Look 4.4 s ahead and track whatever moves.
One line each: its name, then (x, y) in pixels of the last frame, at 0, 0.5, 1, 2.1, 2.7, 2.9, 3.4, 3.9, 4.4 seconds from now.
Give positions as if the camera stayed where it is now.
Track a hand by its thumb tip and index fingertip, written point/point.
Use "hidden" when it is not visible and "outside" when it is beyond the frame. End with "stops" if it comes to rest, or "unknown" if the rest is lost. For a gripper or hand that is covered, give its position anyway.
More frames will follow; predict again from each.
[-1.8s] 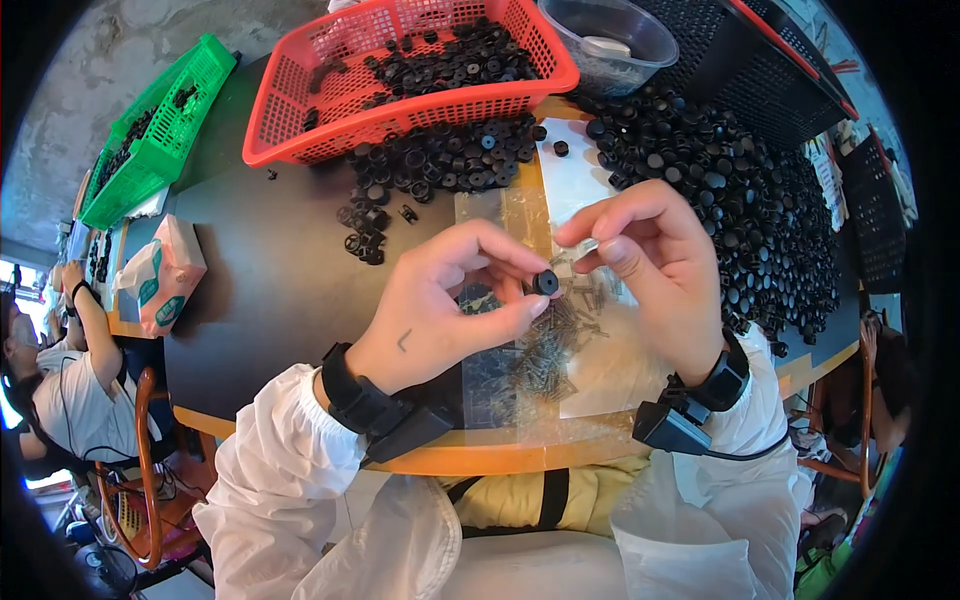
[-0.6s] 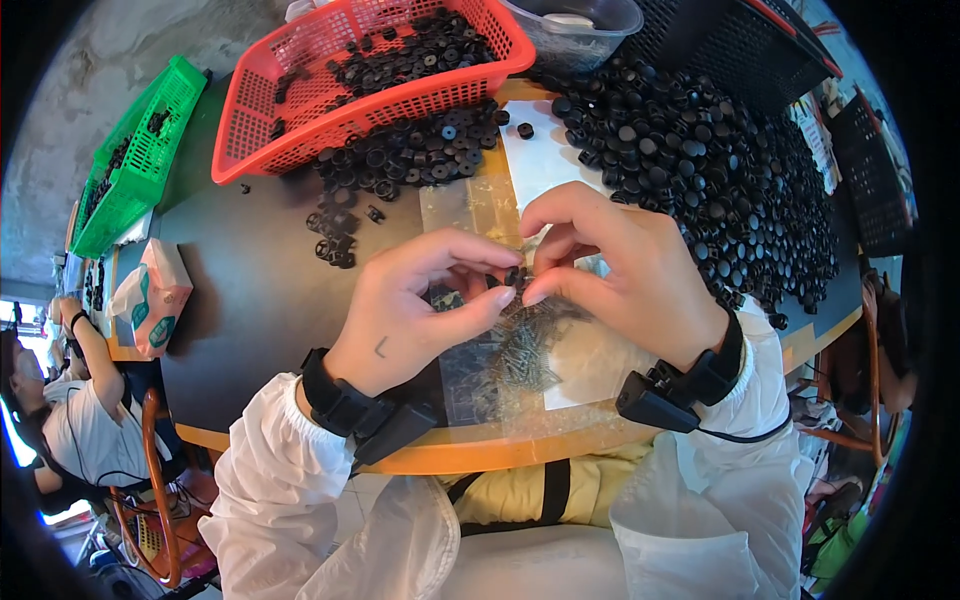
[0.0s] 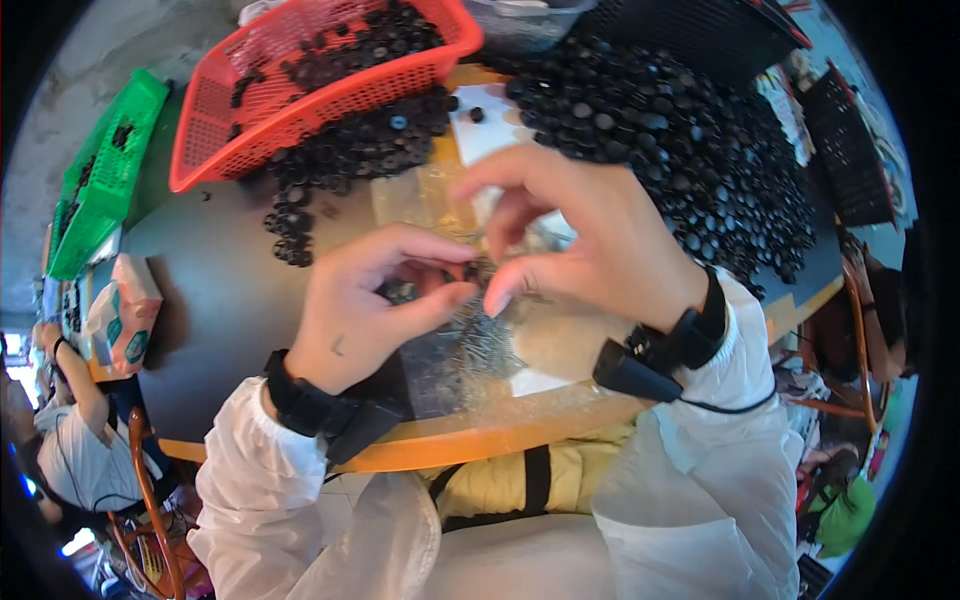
black plastic wheel: (477, 271) (430, 235) (448, 244) (450, 257) (460, 298) (481, 233) (462, 212) (460, 212) (456, 233)
small metal axle pin: hidden (447, 234) hidden hidden (446, 309) (471, 245) (446, 216) (446, 215) hidden
left hand: (463, 298)/(464, 258) (425, 256)/(418, 219) (446, 263)/(441, 225) (441, 275)/(456, 249) (441, 322)/(466, 282) (384, 223)/(364, 193) (353, 179)/(341, 147) (425, 257)/(410, 200) (425, 266)/(415, 217)
right hand: (495, 297)/(468, 199) (704, 289)/(709, 258) (688, 283)/(686, 276) (462, 273)/(441, 232) (466, 321)/(447, 284) (475, 273)/(458, 228) (463, 235)/(459, 202) (461, 235)/(460, 191) (460, 253)/(458, 211)

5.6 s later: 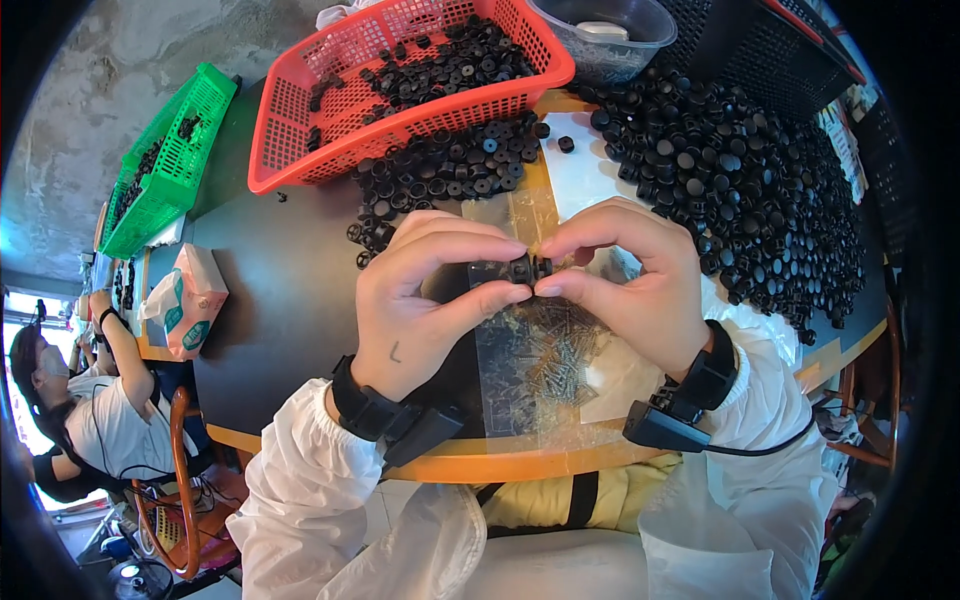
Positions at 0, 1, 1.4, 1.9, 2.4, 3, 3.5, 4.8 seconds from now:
black plastic wheel: (542, 268) (540, 278) (542, 280) (548, 312) (540, 318) (560, 349) (546, 339) hidden
black plastic caster housing: (521, 270) (520, 276) (526, 280) (537, 312) (532, 315) (560, 343) (545, 337) hidden
left hand: (516, 297)/(509, 253) (521, 302)/(506, 247) (519, 305)/(511, 254) (526, 320)/(539, 288) (520, 314)/(545, 291) (541, 418)/(518, 318) (557, 395)/(524, 325) (522, 294)/(533, 266)
right hand: (543, 286)/(550, 250) (549, 291)/(539, 256) (546, 280)/(528, 227) (551, 331)/(521, 292) (533, 343)/(534, 296) (549, 378)/(565, 340) (535, 371)/(574, 336) (579, 153)/(573, 133)

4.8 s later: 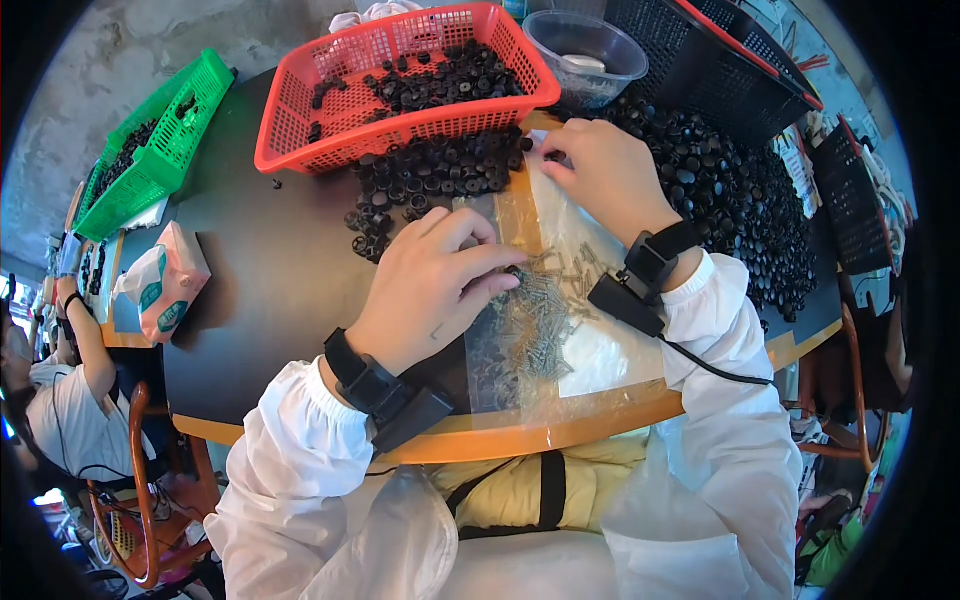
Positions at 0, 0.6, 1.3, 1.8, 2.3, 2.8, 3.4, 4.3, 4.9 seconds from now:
black plastic wheel: (552, 156) (540, 237) (533, 249) (528, 264) (550, 218) (530, 250) (522, 261) (529, 269) (536, 296)
black plastic caster housing: (509, 272) (509, 272) (509, 272) (509, 272) (509, 272) (499, 247) (510, 261) (519, 265) (534, 293)
small metal axle pin: hidden hidden (514, 278) (518, 264) (539, 219) (520, 251) hidden hidden hidden
left hand: (502, 283)/(514, 258) (499, 299)/(518, 273) (498, 283)/(494, 266) (503, 276)/(501, 260) (472, 283)/(469, 237) (493, 274)/(491, 231) (497, 287)/(495, 245) (511, 293)/(499, 250) (533, 325)/(504, 273)
right hand: (554, 167)/(550, 150) (545, 247)/(539, 222) (540, 257)/(531, 230) (534, 278)/(530, 251) (555, 223)/(551, 207) (533, 265)/(532, 239) (531, 283)/(524, 249) (538, 283)/(533, 250) (532, 347)/(532, 303)

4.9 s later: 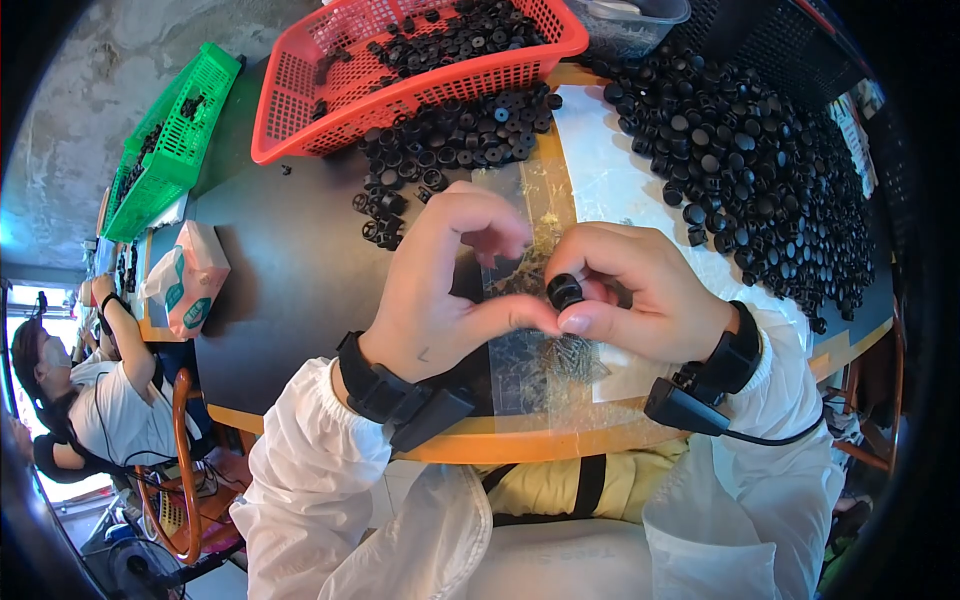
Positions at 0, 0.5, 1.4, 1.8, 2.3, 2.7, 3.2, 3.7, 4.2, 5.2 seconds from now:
black plastic wheel: (554, 100) (554, 100) (554, 100) (569, 114) (585, 130) (562, 207) (551, 217) (542, 229) (551, 203) (545, 227)
left hand: (560, 327)/(526, 263) (589, 362)/(528, 322) (537, 276)/(523, 274) (512, 262)/(530, 241) (523, 281)/(526, 264) (517, 238)/(516, 214) (523, 237)/(516, 211) (525, 250)/(517, 194) (433, 195)/(415, 164) (510, 250)/(514, 209)
right hand: (557, 354)/(564, 294) (576, 335)/(561, 305) (738, 79)/(742, 37) (585, 123)/(563, 99) (590, 143)/(588, 125) (577, 215)/(561, 176) (563, 224)/(544, 202) (557, 243)/(546, 215) (563, 215)/(547, 191) (547, 249)/(549, 215)

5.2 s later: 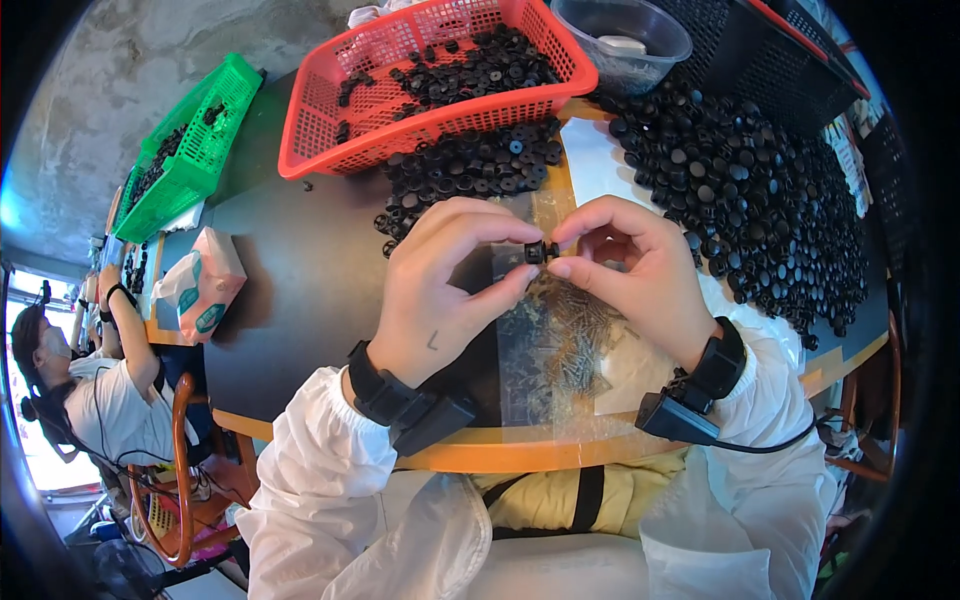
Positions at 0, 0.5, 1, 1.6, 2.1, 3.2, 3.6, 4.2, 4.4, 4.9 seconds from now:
black plastic wheel: (554, 250) (552, 252) (556, 255) (558, 261) (570, 307) (566, 328) (619, 219) hidden hidden hidden
black plastic caster housing: (534, 252) (535, 258) (540, 258) (541, 259) (568, 301) (570, 331) (618, 224) hidden hidden hidden
left hand: (521, 272)/(526, 234) (518, 274)/(523, 240) (525, 283)/(516, 235) (527, 291)/(519, 241) (560, 329)/(553, 252) (570, 381)/(541, 313) (552, 337)/(529, 280) (537, 281)/(537, 272) (526, 273)/(536, 259) (544, 289)/(542, 271)
right hand: (555, 271)/(557, 240) (553, 273)/(558, 242) (562, 272)/(563, 242) (571, 275)/(563, 245) (552, 346)/(589, 315) (561, 365)/(558, 310) (607, 267)/(605, 233) (591, 152)/(577, 140) (567, 148)/(565, 140) (597, 180)/(578, 152)

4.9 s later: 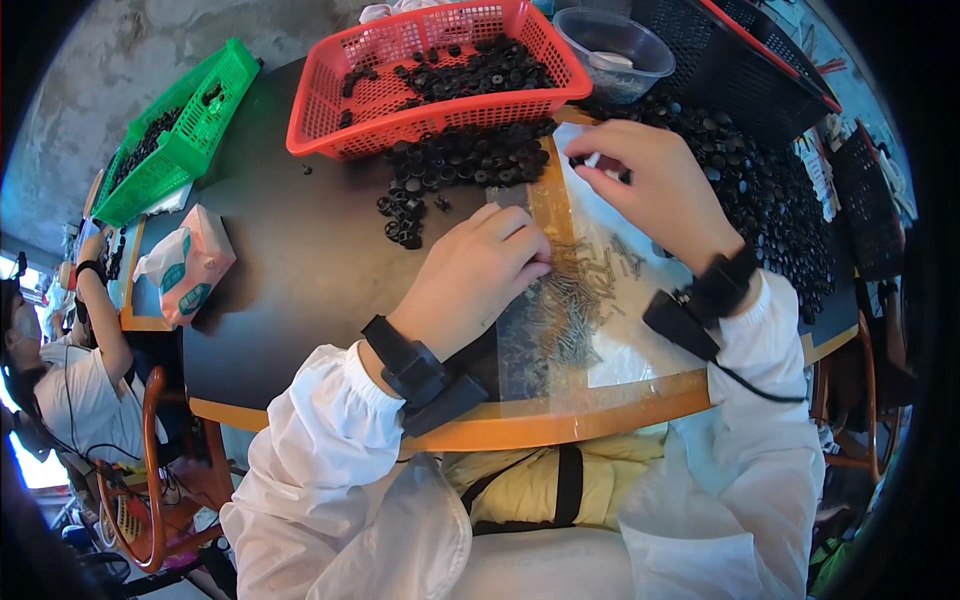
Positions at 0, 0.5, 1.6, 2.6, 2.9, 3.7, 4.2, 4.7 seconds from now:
black plastic wheel: (578, 160) (574, 218) hidden (562, 259) (561, 261) (559, 269) (561, 273) (565, 254)
left hand: (539, 273)/(539, 256) (522, 255)/(540, 221) (532, 252)/(538, 217) (537, 269)/(542, 242) (535, 262)/(538, 253) (536, 266)/(534, 242) (533, 265)/(525, 248) (531, 240)/(522, 232)
right hand: (591, 175)/(575, 150) (585, 234)/(572, 208) (578, 278)/(561, 256) (582, 271)/(570, 252) (582, 275)/(570, 256) (573, 284)/(561, 254) (575, 288)/(561, 260) (576, 272)/(564, 245)

